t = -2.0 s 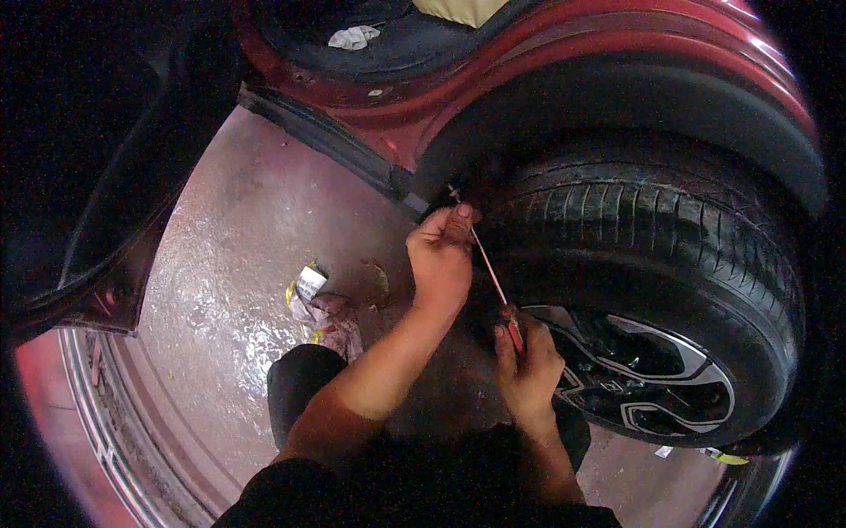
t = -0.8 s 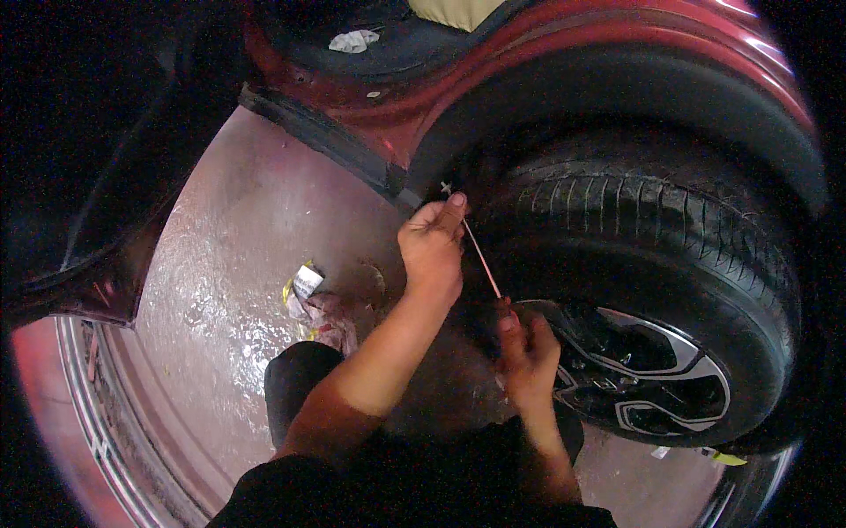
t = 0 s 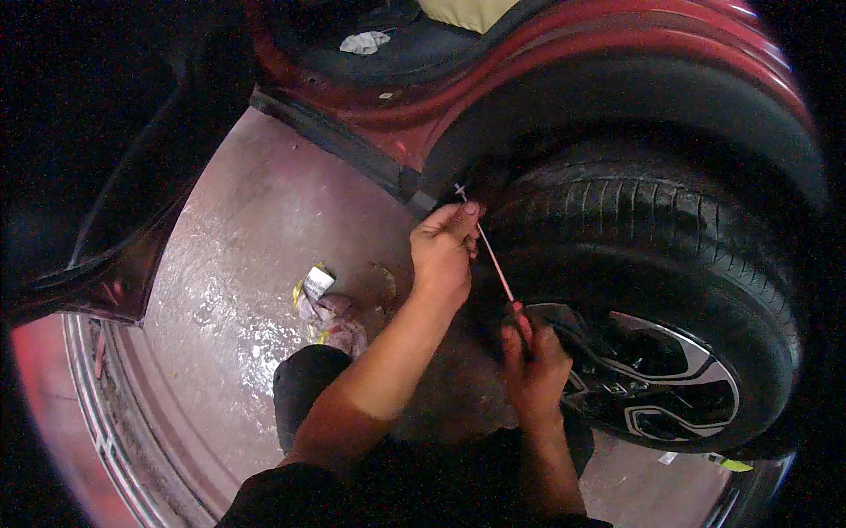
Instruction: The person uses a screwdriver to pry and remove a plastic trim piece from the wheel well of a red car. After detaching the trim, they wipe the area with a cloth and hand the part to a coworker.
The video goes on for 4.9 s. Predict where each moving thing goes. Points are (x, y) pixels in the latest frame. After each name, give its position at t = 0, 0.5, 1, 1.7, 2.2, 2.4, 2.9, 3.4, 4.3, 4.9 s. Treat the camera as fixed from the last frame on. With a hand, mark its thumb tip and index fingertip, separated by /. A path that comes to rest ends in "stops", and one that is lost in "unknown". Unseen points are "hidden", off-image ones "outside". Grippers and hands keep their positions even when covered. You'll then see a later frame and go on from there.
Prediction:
right hand: (512, 327)/(520, 321) (534, 313)/(509, 317) (522, 319)/(511, 332) (517, 321)/(502, 324) (507, 325)/(523, 309) (511, 322)/(525, 311) (524, 319)/(525, 309) (517, 318)/(529, 312) stops

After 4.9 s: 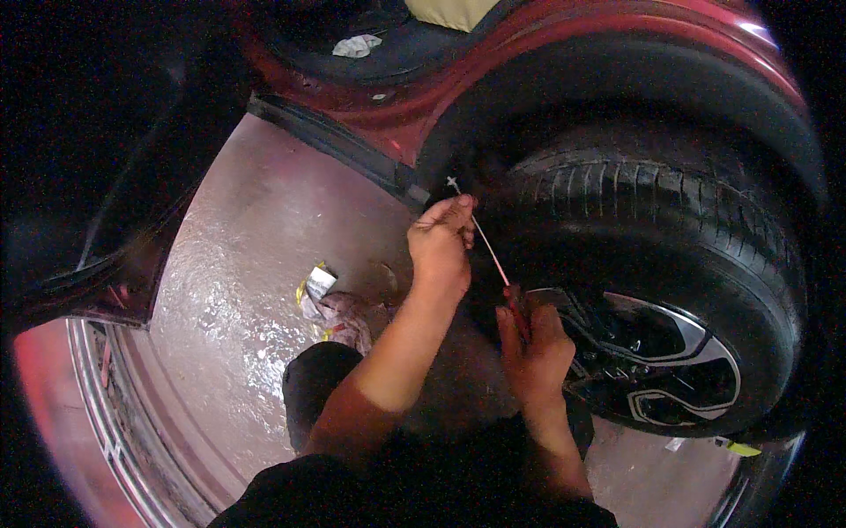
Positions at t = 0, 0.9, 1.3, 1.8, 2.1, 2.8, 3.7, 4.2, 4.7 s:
right hand: (508, 301)/(520, 296) (504, 304)/(513, 300) (519, 298)/(506, 304) (512, 303)/(519, 298) (523, 293)/(517, 300) (521, 296)/(513, 307) (524, 291)/(511, 307) (497, 298)/(508, 291) (508, 293)/(500, 299)

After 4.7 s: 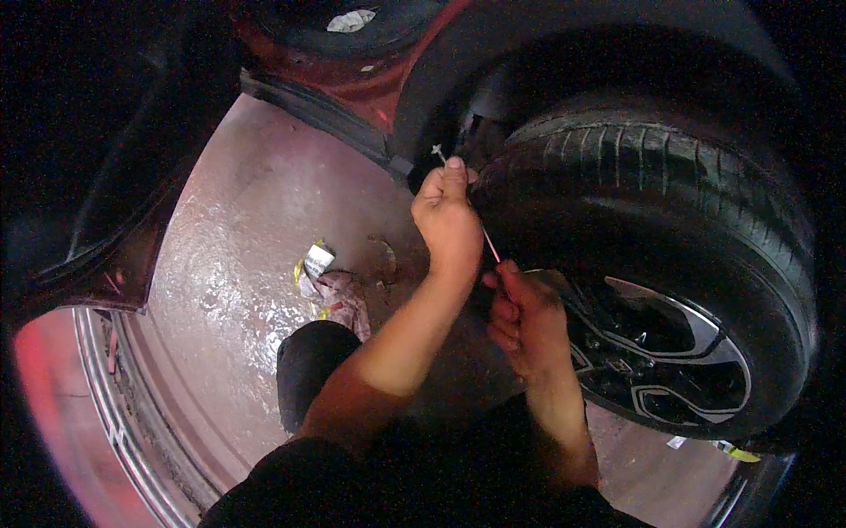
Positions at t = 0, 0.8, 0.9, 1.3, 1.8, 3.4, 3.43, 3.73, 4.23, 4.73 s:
right hand: (503, 274)/(494, 281) (511, 273)/(493, 293) (514, 270)/(494, 292) (505, 281)/(505, 279) (513, 274)/(499, 291) (508, 267)/(492, 280) (507, 267)/(493, 276) (495, 278)/(501, 275) (497, 281)/(496, 278) (518, 266)/(501, 291)

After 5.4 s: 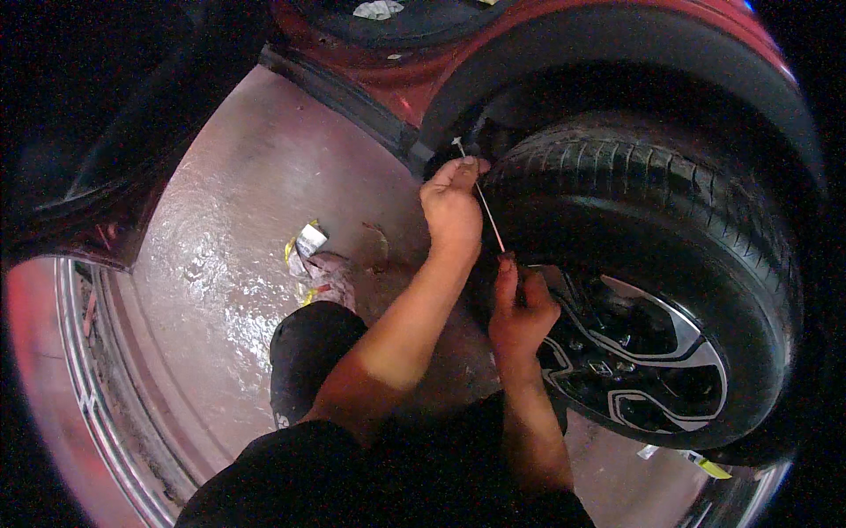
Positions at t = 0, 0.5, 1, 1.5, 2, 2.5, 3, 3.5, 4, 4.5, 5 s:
red-handled screwdriver: (496, 234) (500, 228) (506, 231) (505, 244) (507, 235) (505, 233) (506, 233) (503, 229) (502, 230) (512, 225) (506, 230)
left hand: (470, 163)/(483, 164) (476, 160)/(486, 171) (503, 279)/(505, 274) (507, 263)/(521, 254) (502, 255)/(532, 260) (508, 251)/(535, 254) (507, 246)/(525, 260) (505, 245)/(524, 260) (498, 247)/(526, 255) (504, 245)/(525, 258) (498, 246)/(534, 261)
right hand: (504, 266)/(507, 272) (508, 270)/(519, 270) (513, 261)/(513, 260) (509, 319)/(513, 283) (505, 150)/(499, 123) (482, 126)/(482, 129) (489, 122)/(492, 119) (480, 126)/(490, 131) (487, 123)/(493, 122) (489, 122)/(499, 113) (494, 118)/(496, 107)

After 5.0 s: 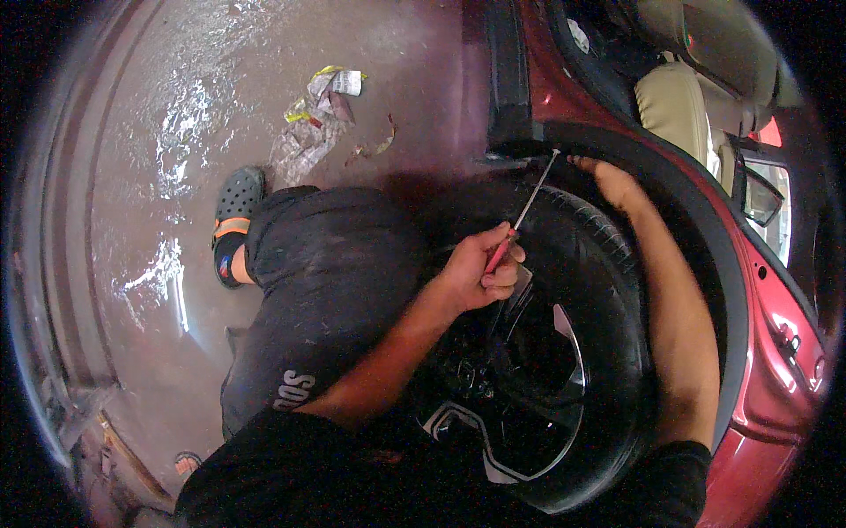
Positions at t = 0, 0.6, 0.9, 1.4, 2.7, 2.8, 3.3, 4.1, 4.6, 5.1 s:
left hand: (501, 224)/(517, 255) (514, 228)/(509, 245) (499, 222)/(515, 238) (506, 231)/(510, 248) (506, 223)/(510, 244) (505, 222)/(512, 244) (513, 228)/(504, 240) (506, 224)/(519, 253) (512, 217)/(511, 247) (515, 213)/(510, 221)

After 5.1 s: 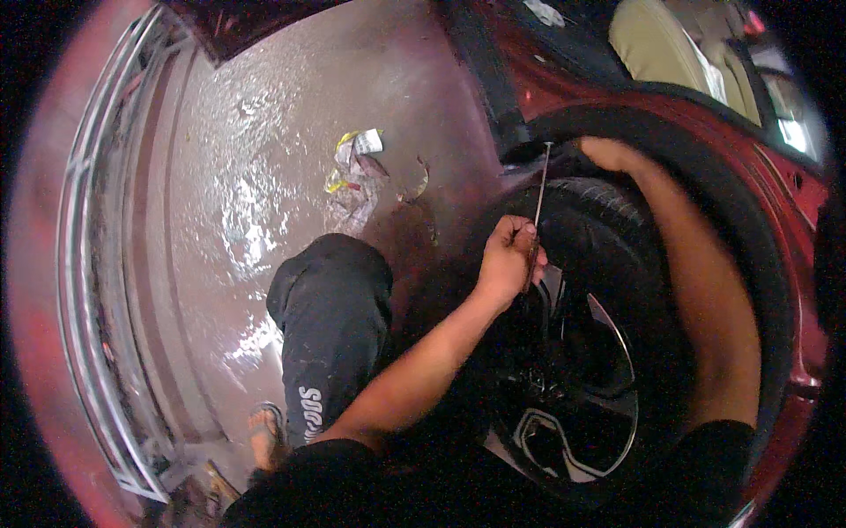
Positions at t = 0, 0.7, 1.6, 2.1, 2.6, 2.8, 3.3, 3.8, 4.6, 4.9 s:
left hand: (535, 223)/(535, 231) (526, 212)/(529, 216) (547, 158)/(550, 174) (550, 166)/(553, 178) (551, 159)/(553, 173) (550, 160)/(551, 176) (549, 165)/(551, 182) (549, 163)/(553, 173) (551, 164)/(554, 170) (549, 169)/(555, 176)
right hand: (581, 146)/(577, 145) (566, 202)/(581, 195) (510, 259)/(516, 262) (524, 265)/(525, 277) (530, 252)/(528, 260) (522, 252)/(528, 259) (531, 258)/(518, 277) (522, 258)/(523, 266) (528, 251)/(530, 263) (527, 255)/(527, 270)

